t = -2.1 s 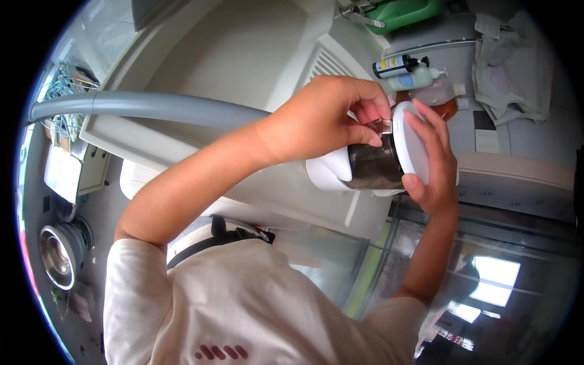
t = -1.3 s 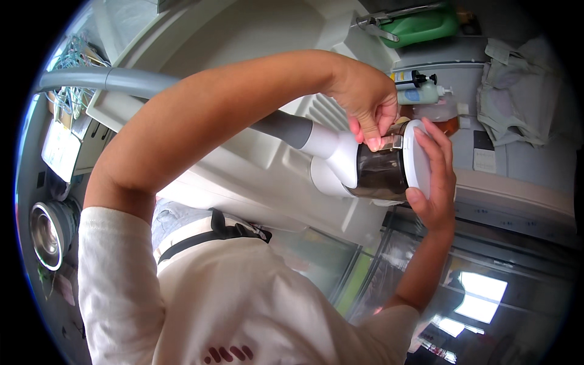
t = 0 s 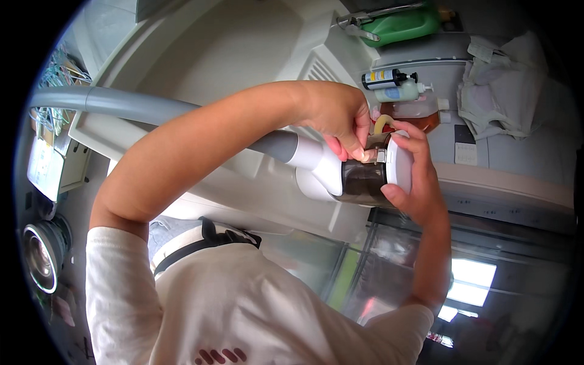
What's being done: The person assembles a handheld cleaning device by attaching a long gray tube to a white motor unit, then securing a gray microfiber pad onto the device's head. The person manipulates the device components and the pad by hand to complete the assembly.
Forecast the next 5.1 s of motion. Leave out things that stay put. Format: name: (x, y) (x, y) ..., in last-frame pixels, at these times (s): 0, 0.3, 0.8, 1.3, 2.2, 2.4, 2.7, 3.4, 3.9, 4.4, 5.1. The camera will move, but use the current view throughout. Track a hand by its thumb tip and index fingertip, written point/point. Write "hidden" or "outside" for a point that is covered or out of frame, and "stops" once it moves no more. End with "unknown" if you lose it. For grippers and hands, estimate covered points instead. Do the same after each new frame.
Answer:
white stick vacuum with gray tube and floor head: (274, 144) (284, 148) (305, 154) (327, 161) (312, 154) (313, 154) (315, 156) (322, 159) (308, 154) (288, 150) (265, 143)
round white dust cup lid: (399, 162) (424, 161) (425, 164) (421, 155) (444, 165) (439, 165) (427, 165) (419, 159) (414, 166) (402, 163) (386, 159)
right hand: (380, 188)/(396, 136) (407, 190)/(418, 127) (415, 186)/(420, 123) (401, 182)/(410, 120) (459, 190)/(455, 123) (448, 191)/(446, 122) (417, 189)/(420, 124) (390, 179)/(399, 122) (385, 180)/(395, 117) (382, 177)/(382, 119) (369, 172)/(380, 124)

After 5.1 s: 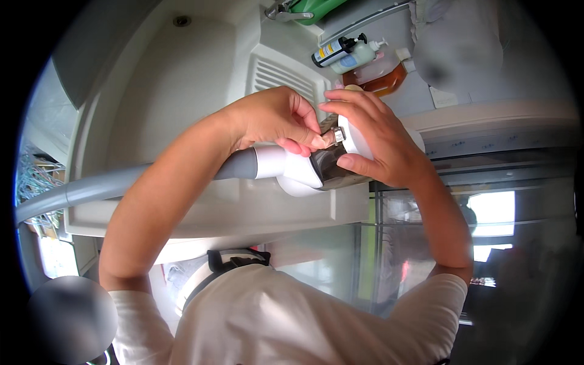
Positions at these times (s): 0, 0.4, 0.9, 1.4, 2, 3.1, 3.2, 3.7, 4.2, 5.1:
white stick vacuum with gray tube and floor head: (237, 164) (226, 161) (219, 154) (227, 143) (159, 137) (93, 158) (107, 149) (156, 160) (143, 153) (146, 148)
gray microfiber mop pad: hidden hidden (367, 177) (367, 177) (338, 152) (349, 146) (354, 153) (351, 167) (357, 171) (362, 206)
left hand: (325, 147)/(315, 141) (335, 144)/(314, 143) (346, 136)/(308, 139) (281, 190)/(293, 140) (142, 173)/(139, 152) unknown
right hand: (336, 162)/(331, 108) (335, 169)/(334, 110) (394, 160)/(352, 86) (413, 163)/(420, 129) (347, 145)/(339, 137) (351, 118)/(346, 107) (354, 122)/(348, 111) (371, 163)/(367, 149) (359, 182)/(358, 180) (356, 227)/(369, 217)

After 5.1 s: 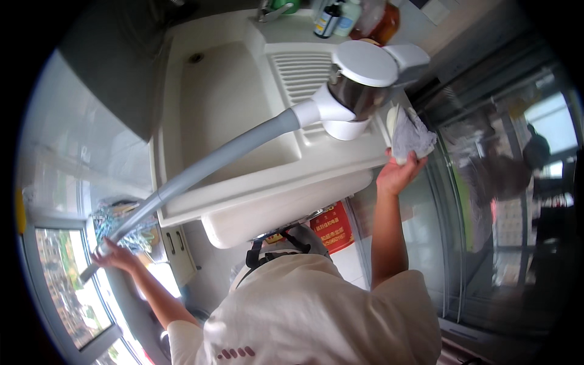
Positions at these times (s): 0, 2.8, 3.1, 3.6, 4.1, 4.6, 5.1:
white stick vacuum with gray tube and floor head: (214, 161) (126, 223) stops
gray microfiber mop pad: (409, 133) (146, 283) (145, 275) (131, 292) (131, 283) (126, 282) (132, 288)
left hand: (104, 235)/(91, 251) (123, 313)/(123, 308) (121, 302)/(120, 296) (118, 305)/(115, 295) (108, 308)/(110, 295) (122, 306)/(124, 302) (120, 302)/(122, 306)
right hand: (409, 152)/(421, 142) (146, 278)/(140, 272) (148, 273)/(143, 263) (143, 299)/(123, 275) (118, 288)/(122, 282) (115, 282)/(120, 277) (115, 281)/(120, 278)

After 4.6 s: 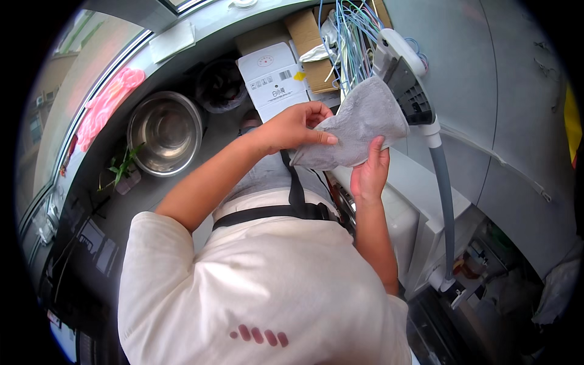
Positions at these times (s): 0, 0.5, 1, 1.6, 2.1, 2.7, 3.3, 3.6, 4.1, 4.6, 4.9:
gray microfiber mop pad: (358, 128) (345, 133) (371, 123) (382, 104) (380, 109) (390, 112) (399, 98) (393, 95) (388, 98) (376, 85) (377, 81)
left hand: (335, 133)/(331, 125) (332, 119)/(319, 116) (348, 86)/(345, 65) (386, 70)/(385, 29) (371, 79)/(379, 68) (378, 76)/(379, 71) (389, 66)/(418, 58) (385, 62)/(414, 73) (383, 94)/(423, 90) (392, 83)/(409, 80) (389, 75)/(406, 79)
right hand: (383, 137)/(371, 122) (383, 135)/(370, 122) (390, 138)/(394, 129) (404, 124)/(406, 117) (394, 121)/(399, 115) (390, 130)/(399, 129) (399, 121)/(424, 127) (399, 117)/(415, 135) (393, 114)/(405, 119) (366, 99)/(373, 101) (374, 95)/(380, 99)

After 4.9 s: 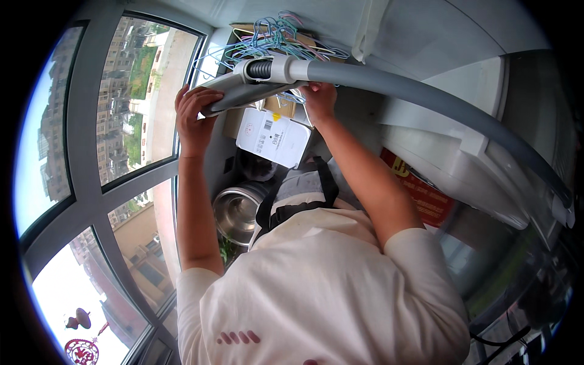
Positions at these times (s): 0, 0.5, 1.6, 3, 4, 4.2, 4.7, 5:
white stick vacuum with gray tube and floor head: (420, 93) (419, 92) (350, 97) (327, 136) (346, 108) (341, 110) (351, 92) (350, 99)
gray microfiber mop pad: (251, 95) (250, 95) (246, 93) (234, 108) (279, 104) (282, 105) (333, 125) (372, 152)
left hand: (220, 103)/(219, 94) (222, 102)/(217, 99) (230, 115)/(186, 89) (234, 105)/(225, 103) (240, 122)/(225, 116) (244, 97)/(237, 89) (231, 64)/(227, 55) (208, 52)/(206, 46)
right hand: (297, 84)/(306, 80) (305, 74)/(315, 57) (314, 85)/(321, 69) (233, 109)/(221, 102) (291, 100)/(269, 103) (294, 108)/(277, 111) (360, 150)/(348, 152) (384, 154)/(379, 148)

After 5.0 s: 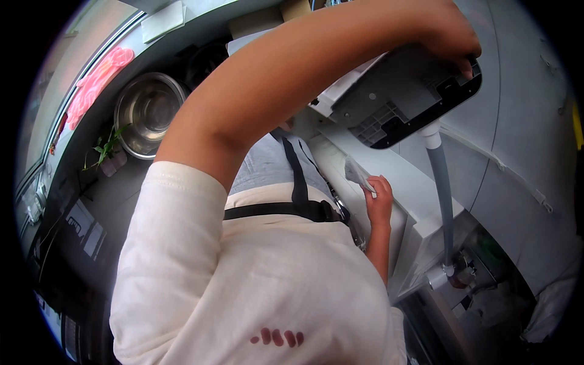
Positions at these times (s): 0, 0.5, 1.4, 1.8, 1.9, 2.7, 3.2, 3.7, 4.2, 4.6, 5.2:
white stick vacuum with gray tube and floor head: (443, 187) (453, 196) (432, 171) (435, 171) (435, 170) (451, 196) stops
gray microfiber mop pad: (359, 177) (390, 159) (406, 164) (404, 161) (405, 161) (397, 217) (403, 170) (412, 162) (412, 134) (399, 109) (403, 107)
left hand: (464, 75)/(454, 52) (462, 81)/(460, 62) (298, 40)/(309, 54) (338, 56)/(323, 59) (343, 51)/(328, 57) (375, 234)/(412, 179) (360, 175)/(378, 125) (356, 153)/(356, 139) (355, 153)/(357, 152) (337, 119)/(323, 123) (323, 118)/(311, 126)
right hand: (365, 186)/(369, 181) (392, 175)/(401, 171) (418, 181)/(423, 177) (420, 180)/(423, 176) (420, 180)/(423, 177) (403, 223)/(428, 184) (456, 197)/(455, 177) (489, 127)/(484, 122) (467, 69)/(468, 74) (445, 49)/(448, 52) (448, 48)/(451, 51)

